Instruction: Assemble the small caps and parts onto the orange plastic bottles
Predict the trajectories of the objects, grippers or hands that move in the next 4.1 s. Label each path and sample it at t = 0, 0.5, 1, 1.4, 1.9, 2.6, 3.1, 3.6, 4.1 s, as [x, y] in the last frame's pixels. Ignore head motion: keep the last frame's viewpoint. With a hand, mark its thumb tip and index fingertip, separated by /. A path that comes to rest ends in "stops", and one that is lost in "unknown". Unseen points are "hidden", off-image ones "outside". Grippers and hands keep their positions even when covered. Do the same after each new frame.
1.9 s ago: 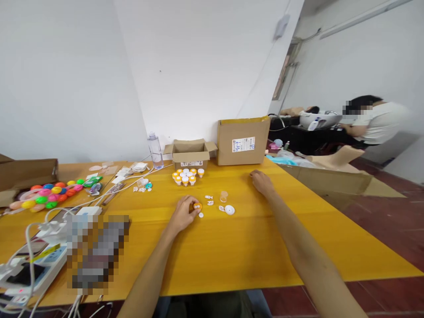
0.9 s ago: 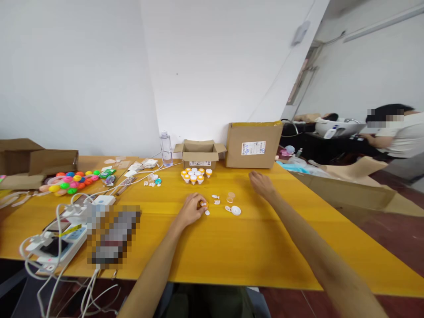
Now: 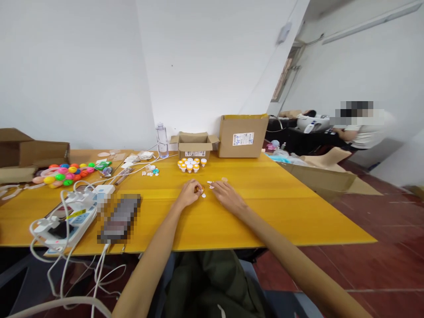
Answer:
orange round plastic shell: [199, 190] [200, 189] [200, 188] [201, 188] [206, 188] [210, 192] hidden hidden hidden
left hand: [200, 191]/[202, 192] [200, 190]/[201, 191] [202, 188]/[201, 187] [203, 187]/[203, 189] [211, 191]/[210, 193] [213, 197]/[209, 197] [211, 202]/[211, 204] stops
right hand: [214, 193]/[208, 192] [214, 189]/[211, 190] [216, 188]/[211, 189] [218, 187]/[212, 187] [213, 191]/[206, 191] [213, 195]/[208, 198] [213, 202]/[210, 204] stops

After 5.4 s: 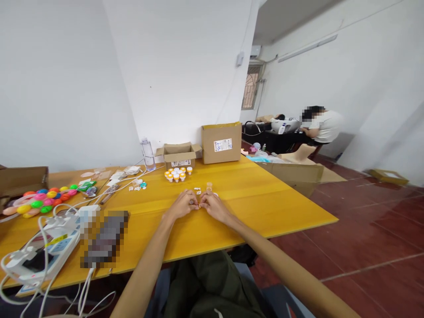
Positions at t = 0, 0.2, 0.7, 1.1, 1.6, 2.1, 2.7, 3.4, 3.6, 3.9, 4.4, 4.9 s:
left hand: [199, 207]/[197, 209] [199, 207]/[197, 208] [198, 207]/[197, 208] [199, 207]/[198, 208] [190, 197]/[190, 198] [189, 196]/[190, 198] [191, 203]/[193, 205] [190, 198]/[193, 200] [187, 194]/[190, 196] [187, 196]/[190, 198] [184, 192]/[188, 194] [186, 192]/[188, 195]

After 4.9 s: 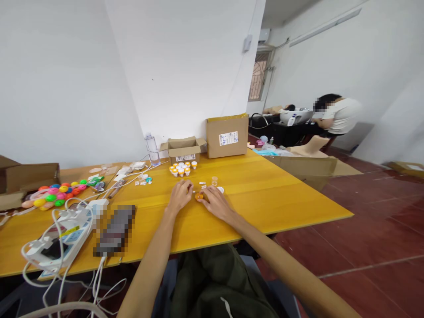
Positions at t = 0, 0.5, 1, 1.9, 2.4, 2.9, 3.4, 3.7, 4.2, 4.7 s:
left hand: [190, 187]/[193, 189] [193, 191]/[196, 194] [197, 197]/[198, 200] [198, 197]/[199, 201] [197, 197]/[200, 200] [200, 201]/[200, 196] [203, 201]/[202, 199] stops
right hand: [198, 199]/[197, 198] [199, 200]/[197, 198] [200, 200]/[199, 198] [206, 196]/[205, 191] [211, 196]/[208, 199] [211, 196]/[208, 198] [210, 195]/[206, 199] [208, 196]/[204, 200] stops

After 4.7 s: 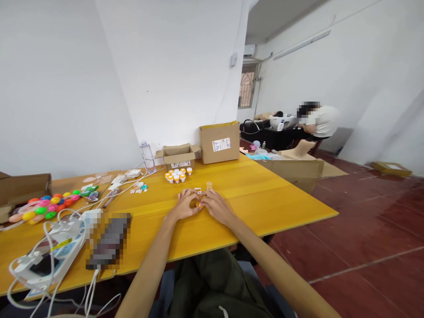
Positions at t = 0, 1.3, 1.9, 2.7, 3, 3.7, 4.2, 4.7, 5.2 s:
left hand: [200, 208]/[200, 204] [201, 208]/[201, 204] [200, 207]/[201, 204] [189, 199]/[193, 196] [188, 197]/[192, 198] [187, 198]/[190, 200] [188, 198]/[191, 200] [190, 197]/[193, 200] [194, 199]/[197, 200]

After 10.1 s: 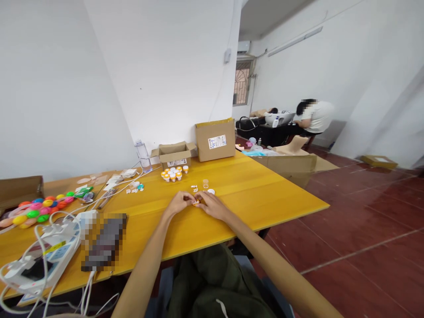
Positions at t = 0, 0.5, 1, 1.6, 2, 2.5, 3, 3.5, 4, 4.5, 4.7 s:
right hand: [196, 204]/[193, 201] [196, 205]/[193, 201] [203, 194]/[199, 194] [198, 195]/[194, 196] [195, 196]/[193, 196] [195, 194]/[193, 194] [196, 193]/[194, 195] [198, 193]/[195, 194] [196, 193]/[194, 195] [194, 196]/[192, 201] [194, 197]/[192, 201]

